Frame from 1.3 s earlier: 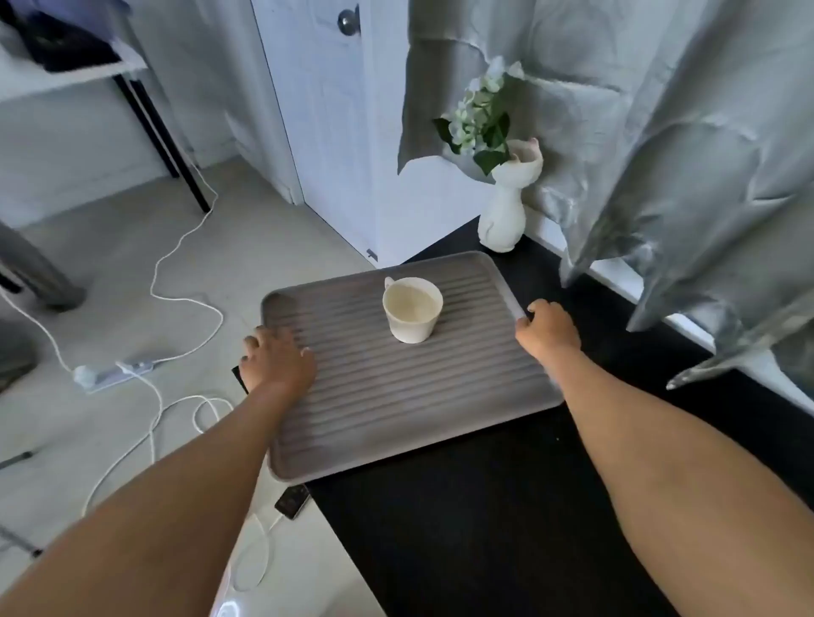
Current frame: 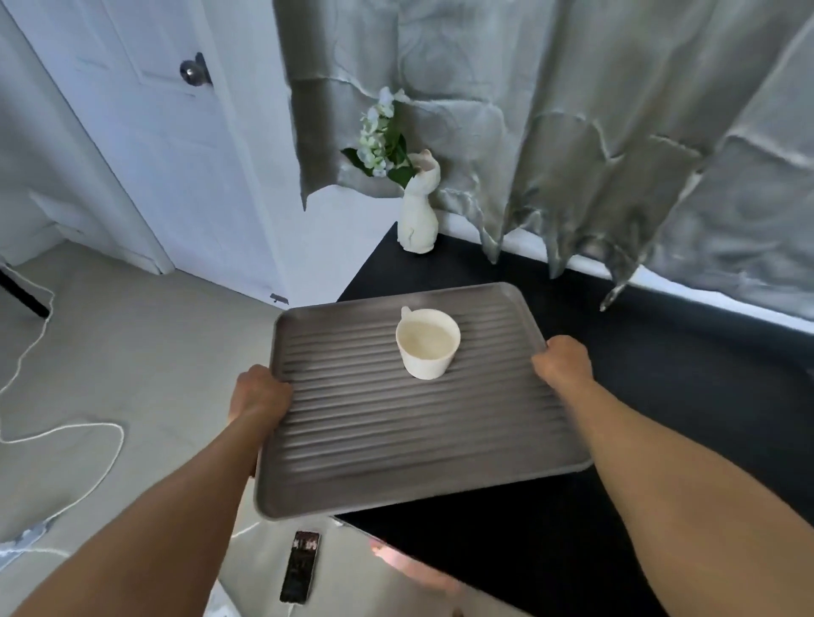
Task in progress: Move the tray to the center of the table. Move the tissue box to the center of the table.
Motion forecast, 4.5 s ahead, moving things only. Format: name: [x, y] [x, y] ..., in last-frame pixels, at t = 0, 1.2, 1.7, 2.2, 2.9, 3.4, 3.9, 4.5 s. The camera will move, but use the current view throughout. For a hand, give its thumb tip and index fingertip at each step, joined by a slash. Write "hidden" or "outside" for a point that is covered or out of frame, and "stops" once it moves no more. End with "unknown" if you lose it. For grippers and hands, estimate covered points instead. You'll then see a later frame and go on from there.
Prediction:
gray ribbed tray with cream cup: [413, 397] [566, 509] [565, 503] [573, 500] [585, 432] [597, 366] [598, 349] [587, 348]
left hand: [276, 388]/[266, 388] [443, 416]/[433, 422] [447, 411]/[424, 385] [560, 519]/[513, 439] [577, 454]/[530, 387] [591, 380]/[549, 328] [591, 361]/[552, 314] [748, 435]/[690, 375]
right hand: [542, 361]/[541, 363] [788, 581]/[774, 575] [785, 558]/[784, 551] [657, 563]/[678, 521] [657, 481]/[678, 450] [657, 404]/[678, 380] [657, 384]/[677, 362] outside

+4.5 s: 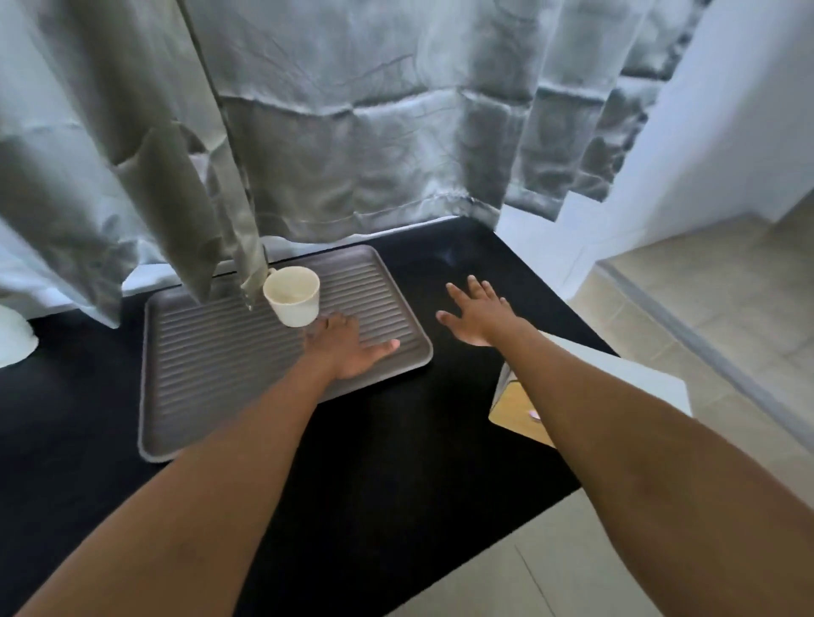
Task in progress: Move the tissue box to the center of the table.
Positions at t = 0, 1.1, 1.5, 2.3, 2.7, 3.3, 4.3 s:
white tissue box with wooden lid: [585, 392] [544, 375] [535, 357] [512, 359] [506, 358] [502, 348] [431, 263]
left hand: [396, 343]/[352, 316] [584, 398]/[530, 361] [576, 328]/[506, 324] [534, 323]/[467, 344] [520, 323]/[468, 335] [558, 338]/[525, 314] [445, 229]/[427, 216]
right hand: [438, 312]/[450, 280] [670, 436]/[684, 423] [661, 360]/[665, 352] [617, 319]/[617, 319] [612, 318]/[612, 309] [589, 330]/[554, 320] [472, 223]/[455, 215]

